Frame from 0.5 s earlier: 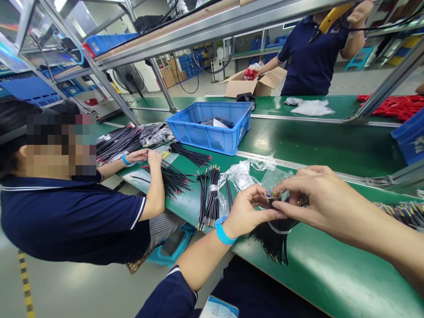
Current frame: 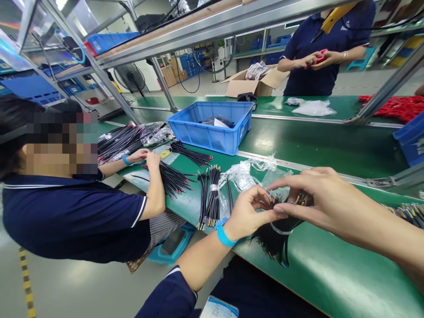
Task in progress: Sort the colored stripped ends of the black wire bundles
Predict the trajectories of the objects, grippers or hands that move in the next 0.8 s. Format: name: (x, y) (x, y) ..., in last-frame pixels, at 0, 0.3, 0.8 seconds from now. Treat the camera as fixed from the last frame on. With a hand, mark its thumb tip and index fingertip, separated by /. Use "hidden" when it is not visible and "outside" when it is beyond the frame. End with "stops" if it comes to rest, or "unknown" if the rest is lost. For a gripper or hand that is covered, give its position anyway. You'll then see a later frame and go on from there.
single black wire: hidden (267, 216) (231, 213)
left hand: (293, 222)/(268, 204) (286, 219)/(273, 214) (231, 189)/(225, 192)
right hand: (274, 202)/(271, 193) (285, 201)/(288, 204) (290, 203)/(294, 209)

